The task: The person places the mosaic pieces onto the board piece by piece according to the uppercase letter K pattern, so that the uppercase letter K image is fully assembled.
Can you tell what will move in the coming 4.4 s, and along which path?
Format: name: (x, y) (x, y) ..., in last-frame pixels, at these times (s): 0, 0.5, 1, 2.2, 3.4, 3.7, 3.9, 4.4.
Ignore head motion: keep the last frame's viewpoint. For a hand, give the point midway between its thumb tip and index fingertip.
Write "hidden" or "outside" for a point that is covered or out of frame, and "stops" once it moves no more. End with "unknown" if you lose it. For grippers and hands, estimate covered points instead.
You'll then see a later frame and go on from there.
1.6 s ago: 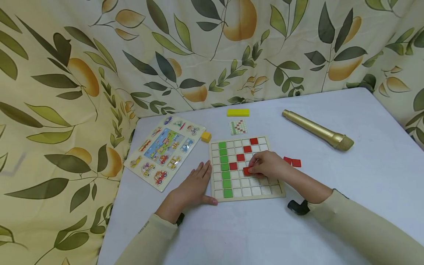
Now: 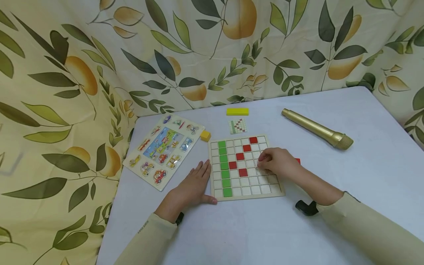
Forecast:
red square mosaic tile: (297, 160) (297, 161) (297, 161) (273, 170) (253, 181) stops
right hand: (266, 164) (298, 159) (303, 162) (279, 169) (261, 179) (261, 178) (265, 173) (289, 160)

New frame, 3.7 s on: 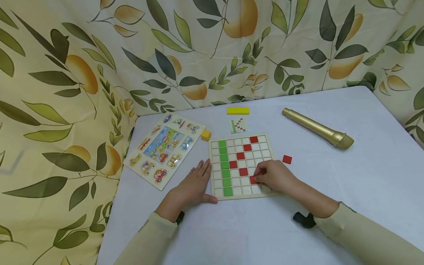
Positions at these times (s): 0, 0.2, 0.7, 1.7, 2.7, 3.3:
red square mosaic tile: (287, 159) (287, 159) (287, 159) (286, 162) (270, 183) (266, 188)
right hand: (262, 178) (266, 172) (289, 160) (293, 161) (278, 182) (274, 187)

